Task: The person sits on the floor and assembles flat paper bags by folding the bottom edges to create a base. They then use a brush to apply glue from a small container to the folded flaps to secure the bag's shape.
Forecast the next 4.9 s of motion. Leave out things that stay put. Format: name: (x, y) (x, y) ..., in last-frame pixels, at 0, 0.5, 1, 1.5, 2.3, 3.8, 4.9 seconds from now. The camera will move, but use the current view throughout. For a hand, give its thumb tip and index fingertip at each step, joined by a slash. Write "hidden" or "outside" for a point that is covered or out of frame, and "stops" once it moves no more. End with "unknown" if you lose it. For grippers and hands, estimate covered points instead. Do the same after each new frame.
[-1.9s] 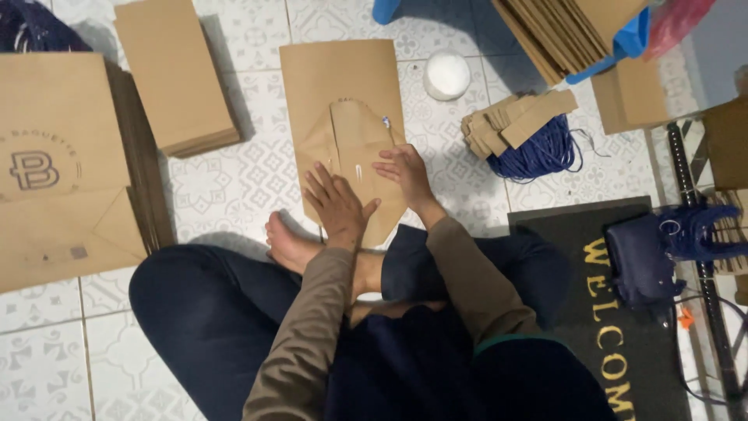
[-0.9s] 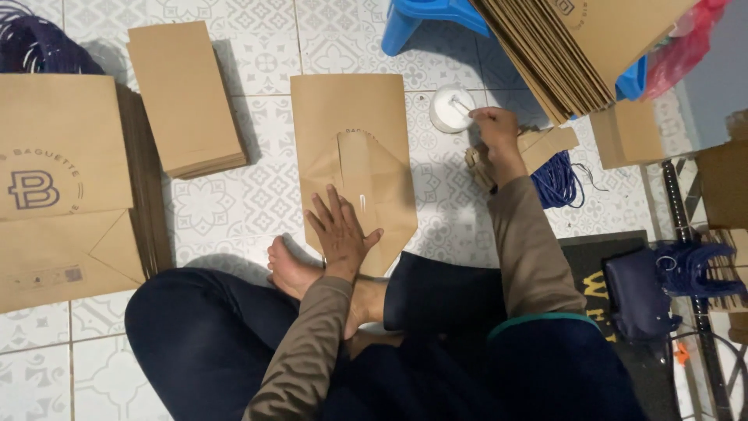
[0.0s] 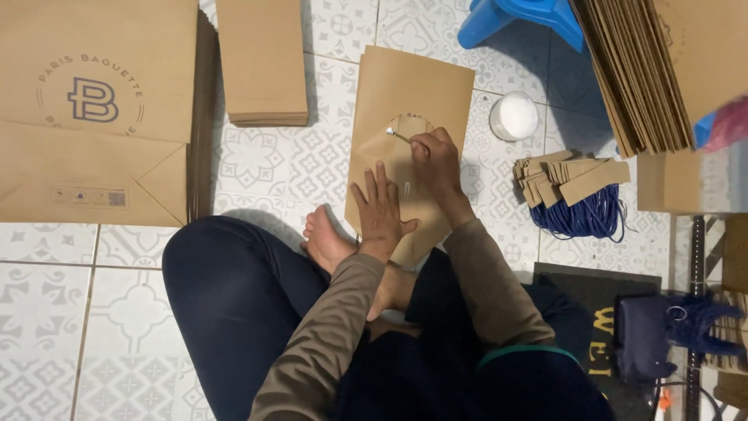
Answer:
small glue brush: (401, 137) (406, 132) (405, 135) (385, 150) (401, 138) (385, 151) (423, 136)
right hand: (415, 144)/(411, 141) (419, 141)/(416, 141) (416, 145)/(411, 144) (395, 160)/(391, 159) (409, 148)/(406, 148) (393, 161)/(392, 163) (432, 148)/(428, 145)

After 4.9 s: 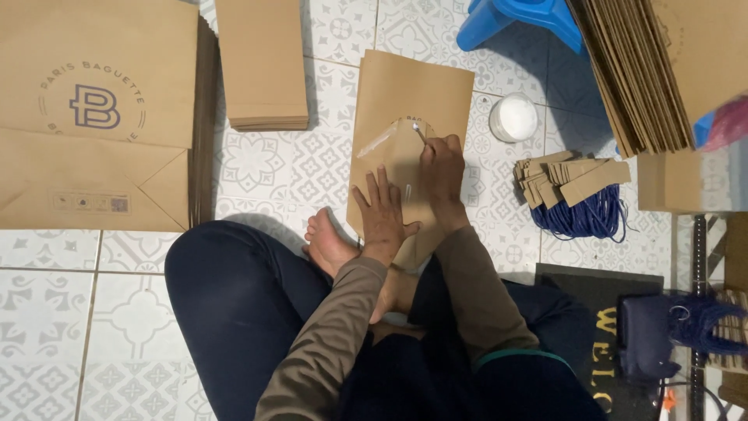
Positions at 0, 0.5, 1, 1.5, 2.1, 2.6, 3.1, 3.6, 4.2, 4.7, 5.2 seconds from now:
small glue brush: (421, 136) (425, 138) (424, 137) (416, 135) (424, 138) (424, 137) (424, 139) (428, 135) (439, 138) (456, 155) (455, 158)
left hand: (421, 226)/(390, 188) (421, 225)/(390, 188) (419, 225)/(390, 188) (420, 225)/(389, 186) (420, 226)/(389, 187) (420, 227)/(389, 188) (418, 227)/(389, 188) (418, 226)/(388, 185) (417, 224)/(419, 178) stops
right hand: (430, 148)/(426, 145) (431, 151)/(427, 148) (430, 153)/(426, 151) (423, 150)/(418, 149) (431, 154)/(427, 152) (433, 151)/(429, 152) (429, 158)/(424, 154) (440, 152)/(435, 144) (450, 145)/(444, 141) (467, 156)/(464, 156) (468, 156)/(467, 159)

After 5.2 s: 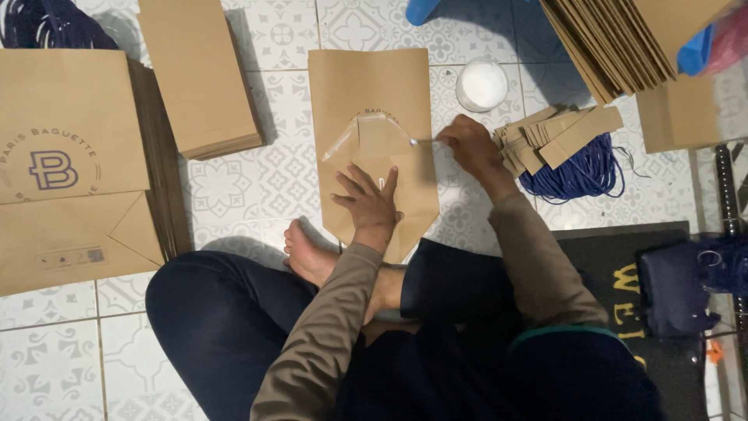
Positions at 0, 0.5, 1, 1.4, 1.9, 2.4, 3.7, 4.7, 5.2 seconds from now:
small glue brush: (425, 141) (404, 125) (416, 132) (432, 143) (408, 122) (415, 131) (490, 104) stops
left hand: (399, 216)/(392, 170) (399, 216)/(393, 171) (400, 217)/(392, 170) (399, 216)/(392, 170) (399, 217)/(393, 171) (398, 217)/(392, 171) (331, 165)/(330, 144) (334, 184)/(345, 162) (341, 196)/(352, 177)
right hand: (440, 136)/(441, 139) (417, 122)/(416, 127) (429, 127)/(428, 131) (447, 138)/(447, 142) (421, 119)/(421, 126) (424, 126)/(427, 130) (406, 158)/(408, 129) (430, 169)/(407, 158) (419, 171)/(406, 162)

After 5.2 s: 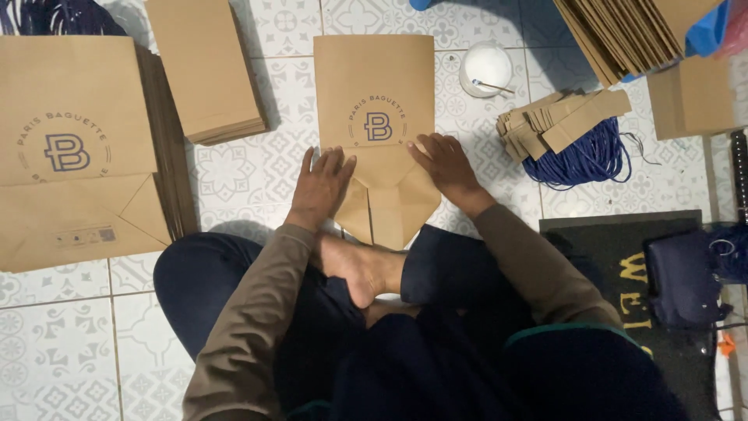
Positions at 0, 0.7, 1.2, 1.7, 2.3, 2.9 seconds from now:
left hand: (343, 180)/(354, 161) (340, 186)/(351, 165) (343, 198)/(359, 180) (342, 187)/(357, 167) (352, 194)/(360, 171) (347, 197)/(363, 176)
right hand: (422, 156)/(408, 146) (433, 162)/(427, 140) (433, 181)/(414, 165) (425, 177)/(397, 165) (414, 185)/(394, 174) (418, 189)/(387, 181)

